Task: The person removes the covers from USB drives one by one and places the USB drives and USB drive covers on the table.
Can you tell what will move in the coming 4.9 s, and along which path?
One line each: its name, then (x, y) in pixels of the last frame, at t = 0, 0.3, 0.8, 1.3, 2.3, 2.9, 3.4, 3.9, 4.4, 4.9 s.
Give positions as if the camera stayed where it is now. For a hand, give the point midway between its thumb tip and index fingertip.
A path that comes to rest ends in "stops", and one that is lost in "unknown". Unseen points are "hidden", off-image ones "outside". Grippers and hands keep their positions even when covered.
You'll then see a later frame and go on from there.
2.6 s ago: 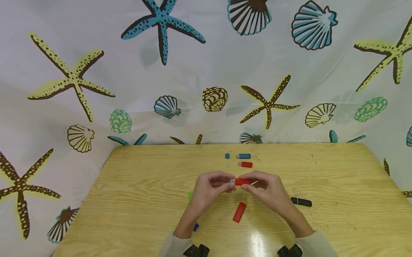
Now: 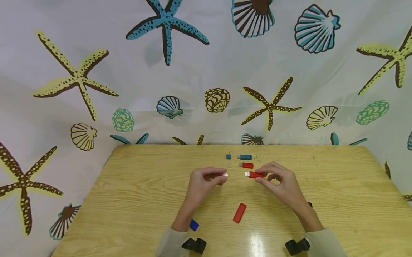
left hand: (214, 170) (214, 170) (215, 166) (217, 166) (219, 167) (219, 167) (218, 166) (218, 169) (221, 171) (227, 174)
right hand: (241, 171) (240, 171) (238, 169) (236, 167) (233, 168) (234, 169) (235, 167) (241, 169) (248, 175) (258, 179)

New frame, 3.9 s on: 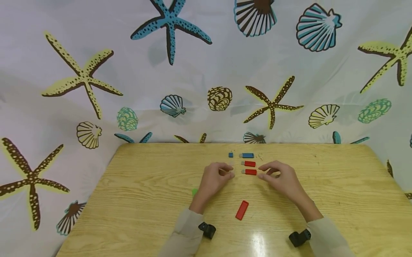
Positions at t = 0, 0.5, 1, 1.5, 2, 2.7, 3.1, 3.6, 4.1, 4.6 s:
black USB drive: (310, 202) (310, 202) (310, 202) (310, 202) (310, 202) (310, 202) (306, 202) (305, 203) (299, 203) (296, 204)
black USB cover: hidden hidden hidden (295, 200) (295, 200) (295, 200) (296, 200) (295, 200) (289, 200) (285, 201)
left hand: (220, 167) (223, 169) (229, 172) (235, 177) (240, 179) (248, 183) (253, 185) (256, 188) (261, 192) (263, 195)
right hand: (243, 168) (250, 173) (260, 177) (268, 182) (274, 187) (281, 192) (283, 195) (282, 197) (277, 197) (274, 198)

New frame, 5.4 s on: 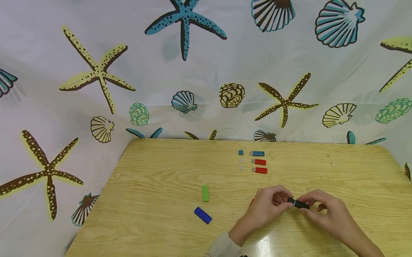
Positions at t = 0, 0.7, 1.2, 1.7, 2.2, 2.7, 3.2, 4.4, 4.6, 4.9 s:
black USB drive: (301, 205) (297, 201) (293, 197) (285, 191) (279, 186) (272, 182) (266, 179) (259, 175) stops
black USB cover: (291, 201) (287, 197) (282, 193) (275, 187) (269, 183) (262, 179) (256, 176) (249, 174) stops
left hand: (274, 195) (271, 192) (266, 188) (260, 183) (254, 178) (249, 174) (243, 171) (236, 170) stops
right hand: (279, 198) (275, 195) (270, 190) (265, 185) (258, 180) (253, 176) (247, 173) stops

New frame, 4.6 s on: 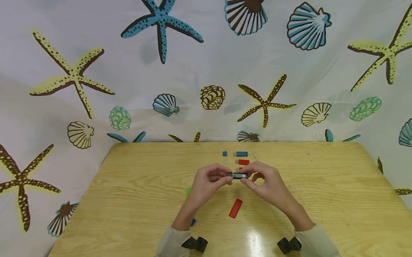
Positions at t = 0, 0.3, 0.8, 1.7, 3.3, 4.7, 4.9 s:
black USB drive: (239, 176) (240, 177) (240, 178) (240, 179) (255, 174) (253, 170) (253, 168)
right hand: (226, 172) (226, 172) (228, 174) (227, 174) (239, 169) (241, 166) (240, 165)

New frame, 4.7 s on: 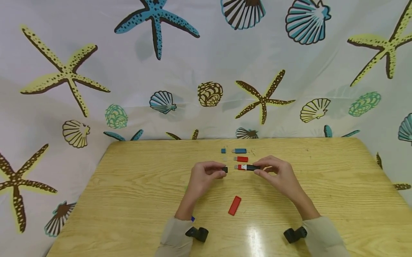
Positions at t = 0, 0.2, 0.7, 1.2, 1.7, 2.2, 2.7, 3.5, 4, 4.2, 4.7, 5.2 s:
black USB drive: (252, 168) (252, 166) (250, 168) (247, 172) (245, 175) stops
left hand: (213, 165) (215, 167) (214, 168) (215, 170) (215, 170) (215, 170) (214, 170) (214, 171) (214, 176) (215, 178) (216, 181) (216, 187)
right hand: (239, 164) (239, 163) (238, 164) (235, 168) (233, 170) (233, 170) (233, 170) (231, 174) (229, 178) (228, 180) (224, 187) (222, 192)

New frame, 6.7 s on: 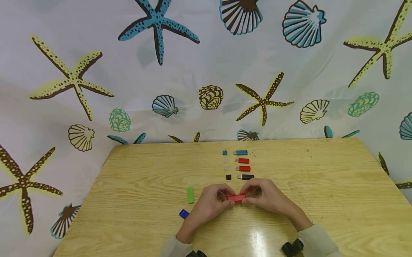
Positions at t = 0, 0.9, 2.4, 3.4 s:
red USB drive with red cover: (237, 198) (239, 189) stops
left hand: (222, 192) (222, 182) stops
right hand: (227, 191) (228, 183) stops

